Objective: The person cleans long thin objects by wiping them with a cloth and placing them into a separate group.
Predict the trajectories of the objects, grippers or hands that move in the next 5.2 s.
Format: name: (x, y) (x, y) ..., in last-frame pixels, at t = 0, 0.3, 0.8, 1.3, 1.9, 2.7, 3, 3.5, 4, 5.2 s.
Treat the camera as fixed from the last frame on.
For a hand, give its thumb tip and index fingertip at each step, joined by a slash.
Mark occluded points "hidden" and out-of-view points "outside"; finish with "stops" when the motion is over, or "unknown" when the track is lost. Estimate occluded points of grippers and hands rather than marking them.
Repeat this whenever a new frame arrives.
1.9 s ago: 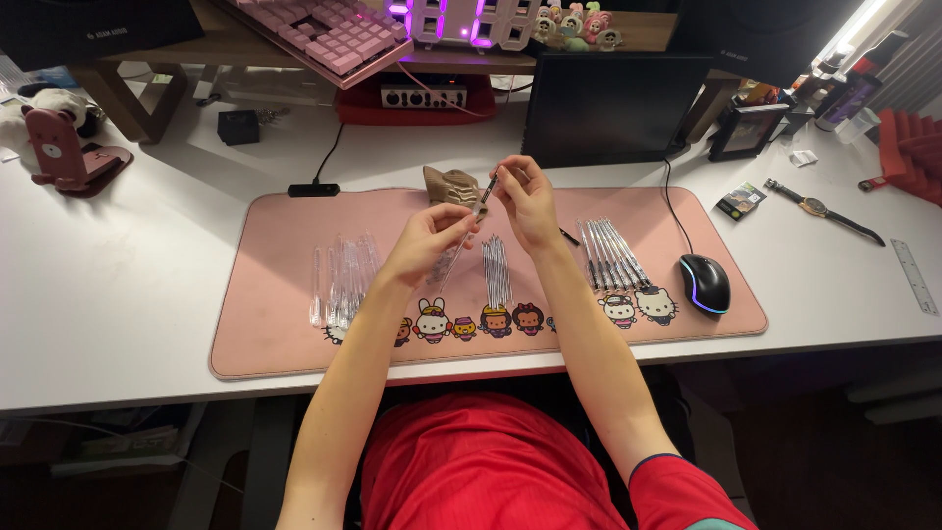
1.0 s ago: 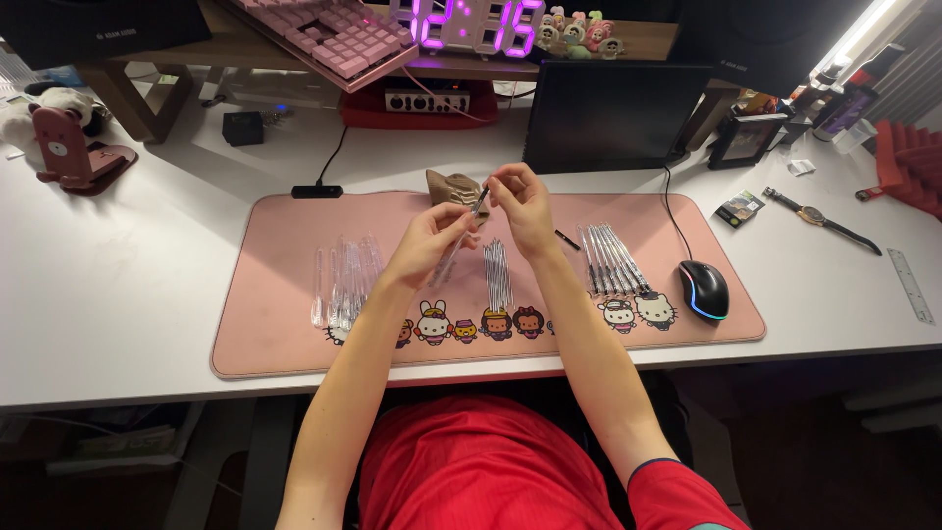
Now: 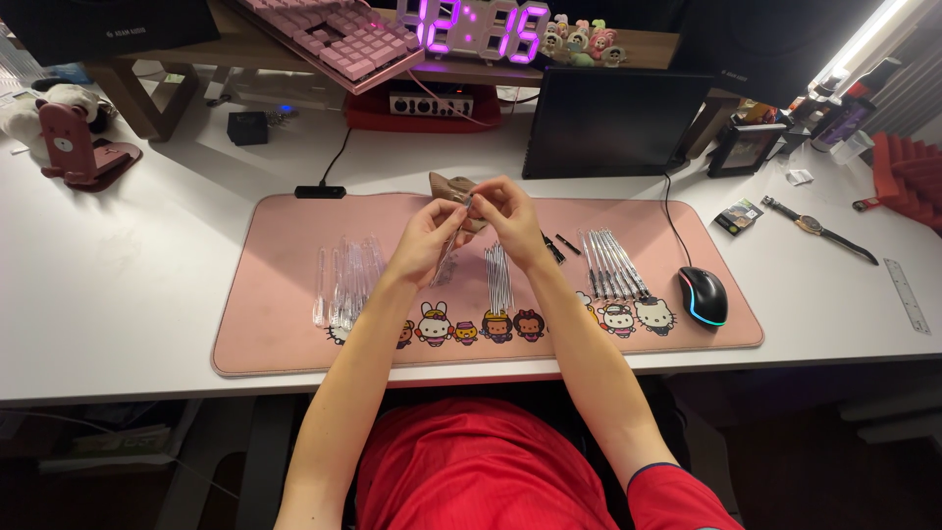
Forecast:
clear pen with black tip: (458, 238) (468, 223) (467, 223) (467, 222) (468, 221) (466, 220) (468, 201) (442, 189) (440, 204) (448, 203)
left hand: (468, 205)/(470, 205) (471, 214)/(478, 214) (473, 217)/(477, 216) (473, 217)/(476, 215) (473, 216)/(476, 215) (474, 216)/(477, 214) (463, 209)/(458, 199) (426, 186)/(428, 188) (424, 186)/(434, 187) (431, 189)/(444, 192)
right hand: (474, 196)/(472, 188) (485, 188)/(485, 174) (480, 191)/(483, 171) (473, 201)/(485, 166) (473, 200)/(485, 170) (474, 200)/(485, 166) (499, 180)/(503, 165) (486, 189)/(485, 189) (472, 214)/(446, 206) (492, 205)/(455, 193)

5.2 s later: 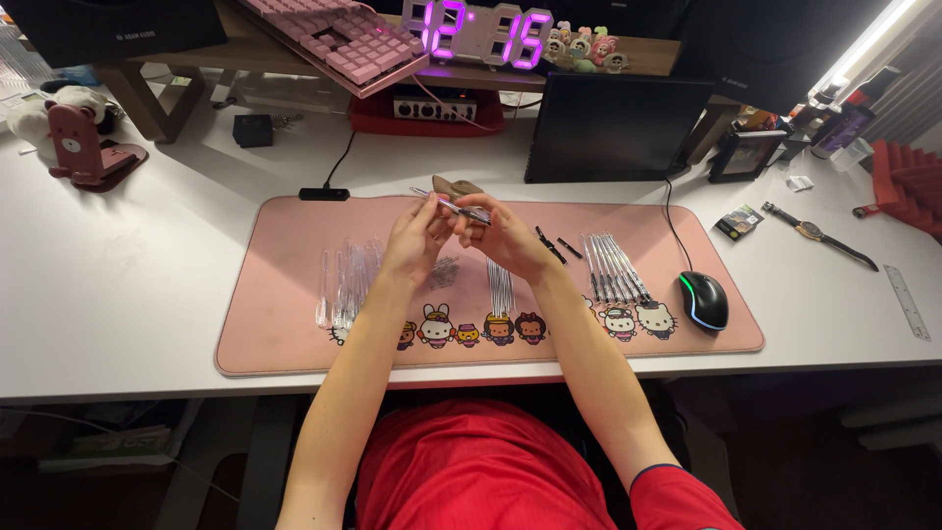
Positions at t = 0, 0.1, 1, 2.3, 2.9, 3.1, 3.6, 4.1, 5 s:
clear pen with black tip: (450, 206) (451, 206) (454, 206) (445, 191) (474, 226) (482, 200) (479, 187) (553, 237) (592, 256)
left hand: (434, 192)/(446, 195) (436, 193)/(448, 196) (437, 193)/(450, 194) (439, 194)/(444, 189) (475, 214)/(489, 225) (442, 195)/(467, 202) (424, 186)/(447, 185) (480, 224)/(490, 206) (330, 270)/(311, 281)
right hand: (493, 208)/(457, 196) (492, 210)/(461, 202) (510, 191)/(464, 203) (488, 196)/(481, 188) (491, 189)/(479, 187) (518, 177)/(508, 178) (514, 177)/(506, 176) (564, 257)/(563, 248) (570, 245)/(579, 238)

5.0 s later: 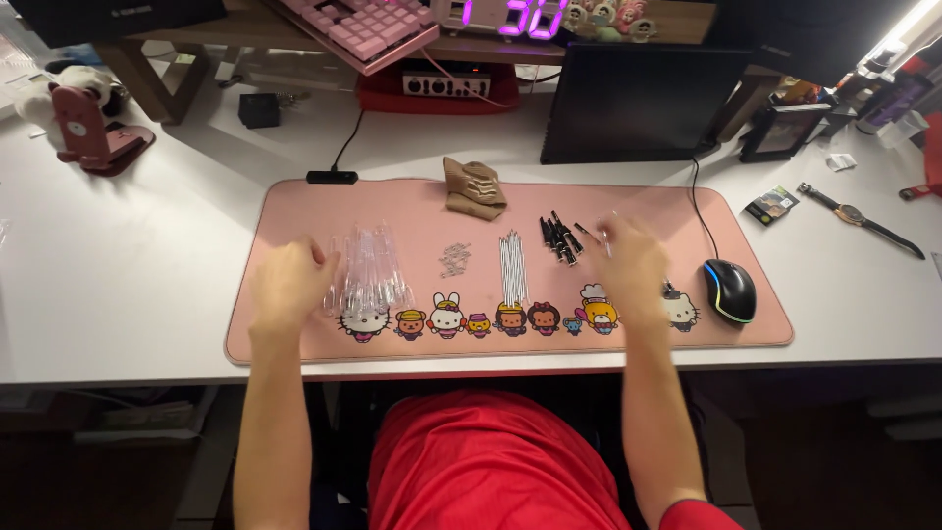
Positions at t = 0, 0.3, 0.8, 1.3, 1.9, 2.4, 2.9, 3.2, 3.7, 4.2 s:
brown cleaning cloth: (474, 188) (468, 190) (465, 193) (493, 175) (501, 179) (486, 177) (493, 176) (487, 175) (493, 176) (503, 175)
clear empty pen barrel: (319, 272) (328, 271) (385, 186) (480, 165) (497, 169) (498, 162) (494, 173) (494, 167) (493, 180) (496, 187)
left hand: (340, 261)/(321, 272) (327, 271)/(313, 274) (385, 189)/(383, 191) (474, 178)/(465, 175) (476, 186)/(476, 188) (482, 192)/(474, 192) (491, 199)/(482, 200) (485, 193)/(478, 194) (488, 198)/(477, 204) (495, 202)/(482, 208)
right hand: (588, 236)/(598, 228) (467, 204)/(478, 187) (463, 192)/(469, 175) (499, 164)/(493, 155) (506, 159)/(500, 158) (488, 170)/(480, 169) (506, 158)/(495, 157) (492, 165)/(484, 161) (503, 160)/(490, 163) (518, 152)/(510, 152)

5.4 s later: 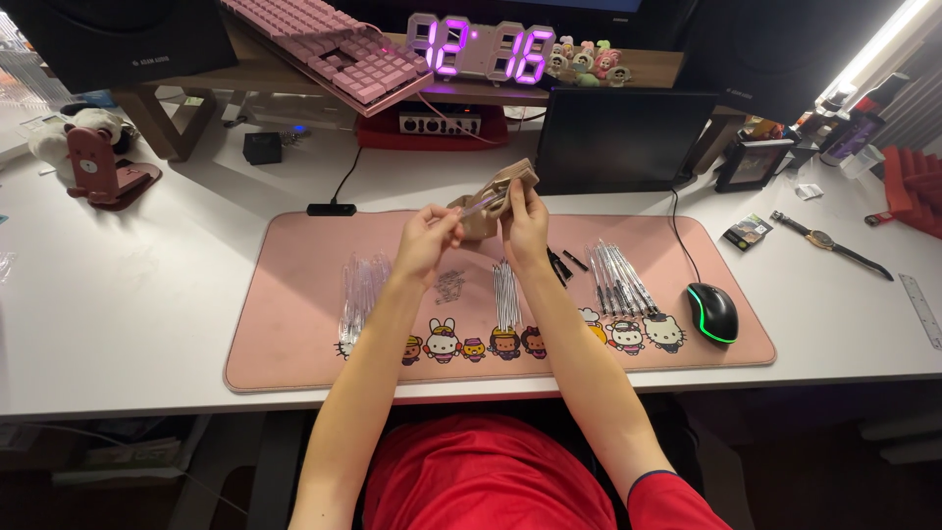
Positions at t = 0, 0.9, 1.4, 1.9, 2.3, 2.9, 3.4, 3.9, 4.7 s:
left hand: (461, 212)/(457, 216) (480, 214)/(472, 214) (470, 204)/(467, 190) (443, 195)/(454, 206) (481, 220)/(476, 218) (479, 218)/(477, 222) (469, 211)/(468, 218) (476, 219)/(475, 226) (476, 219)/(474, 226)
right hand: (514, 180)/(504, 175) (511, 178)/(499, 175) (497, 183)/(491, 179) (498, 185)/(493, 175) (485, 190)/(481, 185) (483, 191)/(479, 184) (498, 183)/(490, 177) (513, 181)/(503, 174) (494, 192)/(489, 188)

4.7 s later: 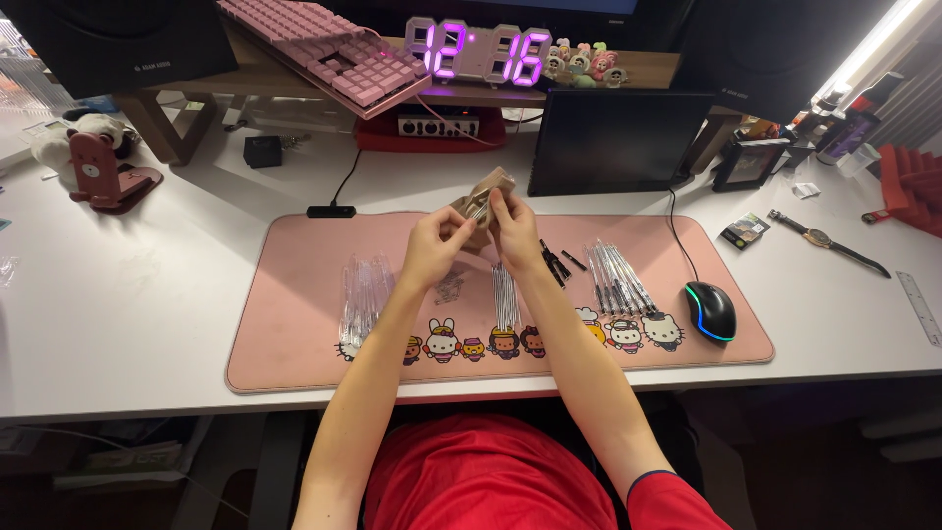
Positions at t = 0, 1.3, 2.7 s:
clear empty pen barrel: (477, 209) (474, 210) (445, 201)
left hand: (475, 220)/(474, 227) (470, 219)/(467, 219) (457, 205)/(455, 191)
right hand: (493, 193)/(488, 189) (510, 184)/(509, 181) (480, 193)/(479, 192)

